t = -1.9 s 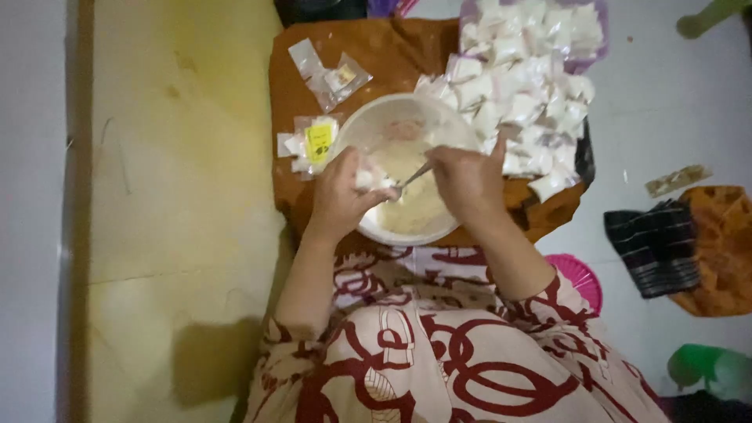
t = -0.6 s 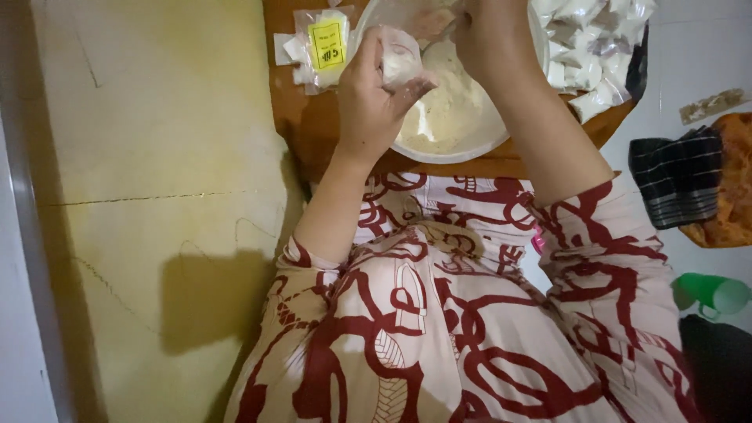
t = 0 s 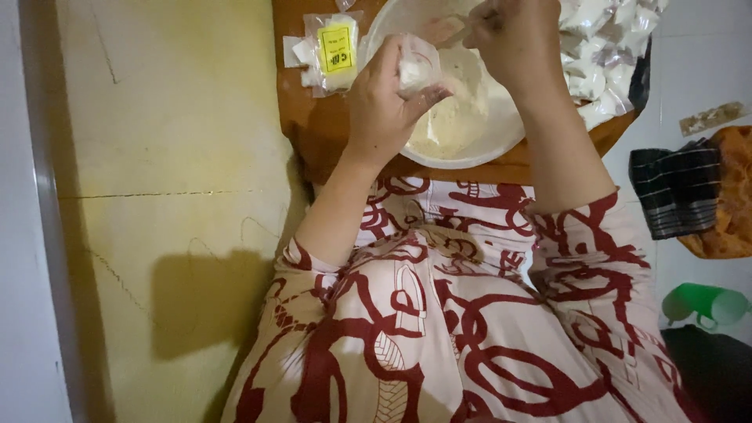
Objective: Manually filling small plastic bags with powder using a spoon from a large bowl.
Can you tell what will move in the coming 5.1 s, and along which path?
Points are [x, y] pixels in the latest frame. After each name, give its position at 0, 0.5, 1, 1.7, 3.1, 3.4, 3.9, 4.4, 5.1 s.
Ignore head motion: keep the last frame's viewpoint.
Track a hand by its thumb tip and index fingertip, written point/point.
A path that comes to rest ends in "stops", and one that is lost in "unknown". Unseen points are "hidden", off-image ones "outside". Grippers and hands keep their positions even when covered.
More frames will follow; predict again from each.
long metal spoon: [458, 34] [503, 30] [533, 55] [476, 85] [558, 50] [532, 61] [532, 82] [458, 69] [452, 89]
small zip bag with white powder: [416, 67] [415, 72] [423, 79] [423, 85] [429, 91] [429, 87] [421, 84] [417, 84] [413, 90]
left hand: [455, 94]/[415, 45] [455, 98]/[419, 61] [460, 99]/[412, 76] [458, 105]/[419, 67] [453, 109]/[422, 63] [454, 104]/[422, 61] [455, 103]/[410, 60] [446, 104]/[412, 67] [445, 106]/[412, 74]
right hand: [483, 29]/[474, 21] [572, 16]/outside [599, 48]/[602, 37] [491, 65]/[494, 64] [695, 23]/[677, 28] [646, 43]/[655, 41] [643, 101]/[619, 131] [478, 59]/[469, 41] [466, 84]/[460, 80]

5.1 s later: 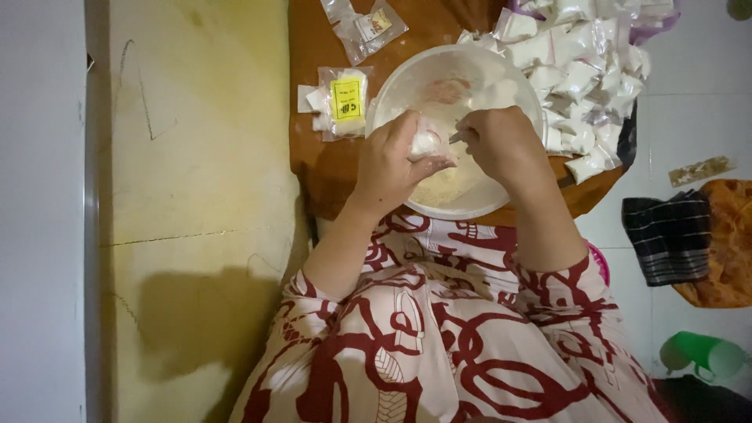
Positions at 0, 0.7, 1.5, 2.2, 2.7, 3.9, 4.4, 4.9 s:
long metal spoon: [459, 136] [460, 132] [543, 107] [512, 133] [502, 154] [455, 141] [458, 144] [479, 113]
left hand: [455, 155]/[426, 126] [456, 161]/[429, 137] [457, 157]/[422, 121] [456, 153]/[425, 117] [458, 152]/[418, 117] [450, 149]/[421, 132] [456, 154]/[426, 130] [453, 156]/[426, 111]
right hand: [472, 133]/[467, 129] [473, 129]/[470, 121] [628, 101]/[636, 96] [576, 120]/[582, 127] [552, 162]/[565, 185] [471, 140]/[466, 136] [467, 142]/[466, 139] [510, 101]/[509, 91]

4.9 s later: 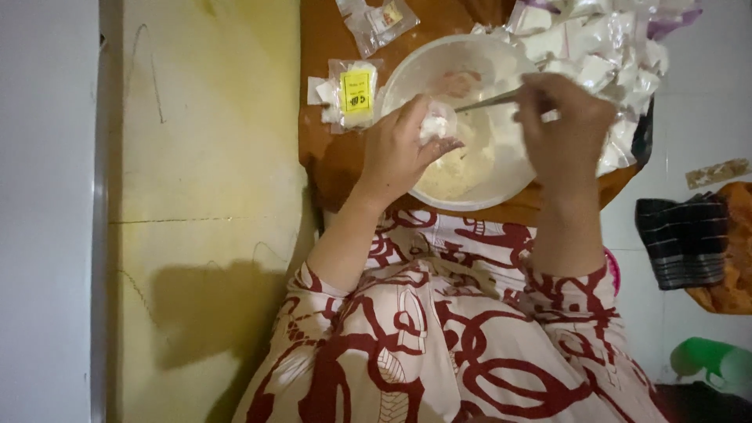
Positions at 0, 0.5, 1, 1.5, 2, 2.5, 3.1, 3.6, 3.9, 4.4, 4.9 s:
long metal spoon: [490, 101] [566, 90] [571, 96] [564, 97] [525, 116] [509, 135] [500, 110] [471, 118] [471, 147] [474, 157] [458, 148]
small zip bag with white powder: [437, 122] [433, 120] [433, 122] [434, 121] [437, 122] [434, 125] [437, 117] [434, 115] [435, 115] [435, 105] [463, 90]
left hand: [461, 145]/[435, 97] [465, 139]/[431, 109] [464, 140]/[433, 113] [464, 142]/[429, 107] [465, 142]/[431, 112] [466, 140]/[430, 108] [462, 136]/[427, 102] [458, 134]/[426, 100] [457, 134]/[428, 102] [457, 123]/[428, 94] [471, 112]/[450, 67]
right hand: [522, 89]/[522, 78] [637, 76]/[639, 74] [653, 89]/[653, 80] [684, 82]/[691, 73] [619, 92]/[621, 115] [559, 135]/[573, 164] [521, 89]/[508, 89] [494, 110]/[483, 109] [492, 125]/[483, 124] [486, 113]/[484, 105] [479, 105]/[485, 103]

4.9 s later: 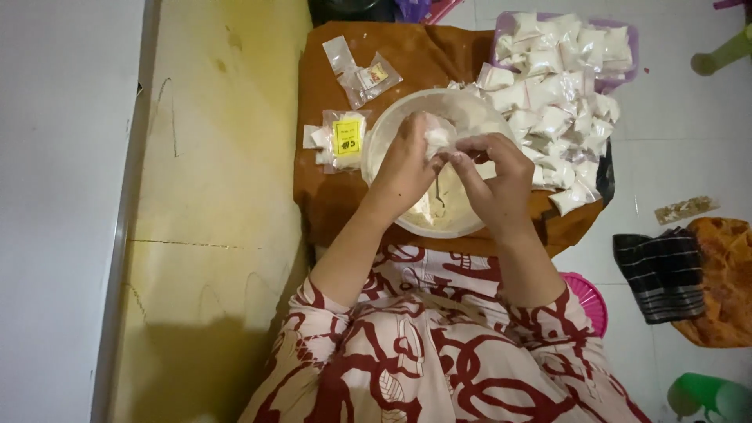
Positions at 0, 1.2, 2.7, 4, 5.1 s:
small zip bag with white powder: [439, 137] [449, 151] [446, 153] [446, 159] [442, 158]
left hand: [448, 156]/[428, 120] [430, 147]/[438, 144] [441, 160]/[444, 149] [434, 160]/[424, 137] [431, 161]/[417, 141]
right hand: [454, 149]/[459, 147] [468, 141]/[468, 143] [461, 155]/[464, 144] [463, 153]/[481, 137] [463, 155]/[471, 124]

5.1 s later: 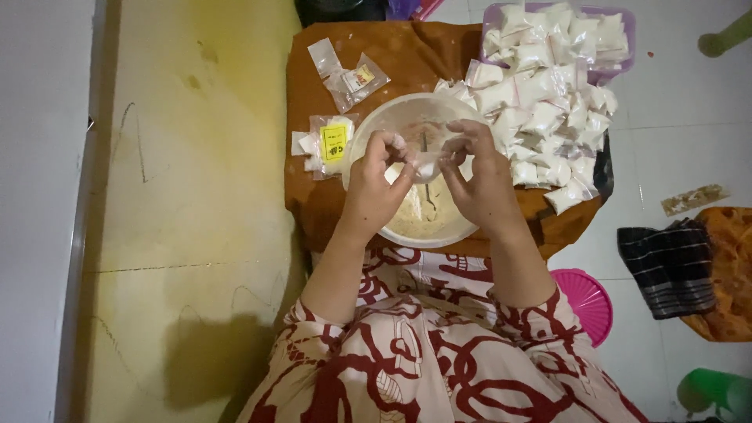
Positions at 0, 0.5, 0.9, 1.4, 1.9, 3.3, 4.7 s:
small zip bag with white powder: [424, 162] [424, 168] [426, 169] [425, 167] [427, 162] [450, 151] hidden
left hand: [414, 165]/[399, 146] [420, 171]/[414, 150] [421, 173]/[415, 154] [420, 167]/[406, 154] [412, 161]/[396, 154] [433, 174]/[411, 142] [424, 186]/[407, 165]
right hand: [446, 158]/[452, 127] [441, 165]/[436, 144] [436, 171]/[433, 146] [441, 165]/[437, 150] [448, 156]/[443, 148] [469, 144]/[471, 144] [609, 82]/[610, 87]

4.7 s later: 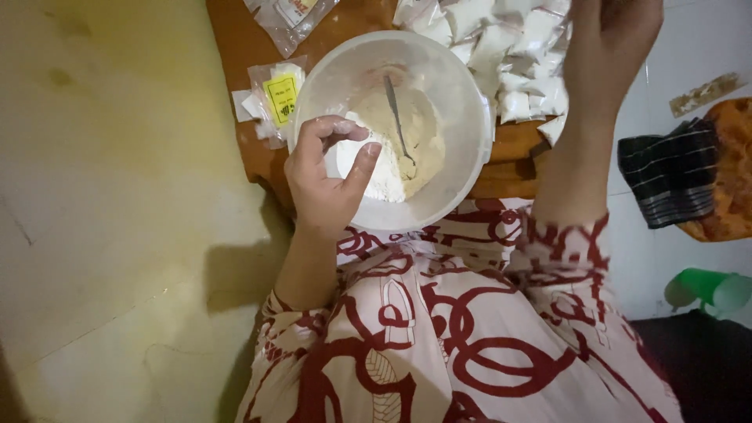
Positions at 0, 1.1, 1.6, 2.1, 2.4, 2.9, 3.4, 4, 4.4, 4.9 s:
small zip bag with red stripe: hidden [256, 112] [247, 109] [314, 109] [363, 106] [373, 96] [365, 91] [387, 76] [370, 86] [380, 104]
large translucent plastic bowl: [391, 129] [399, 102] [398, 100] [379, 96] stops
left hand: [373, 147]/[348, 126] [262, 125]/[247, 115] [241, 116]/[240, 111] [307, 122]/[287, 123] [359, 110]/[340, 121] [375, 114]/[360, 65] [375, 102]/[362, 101] [372, 107]/[371, 112] [370, 111]/[367, 114] [371, 121]/[367, 121]
right hand: outside [482, 88]/[480, 21] [481, 86]/[475, 20] [412, 101]/[417, 50] [383, 112]/[383, 100] [393, 98]/[395, 95] [393, 103]/[394, 101] [389, 108]/[389, 114] [387, 113]/[386, 117] [402, 89]/[404, 82]

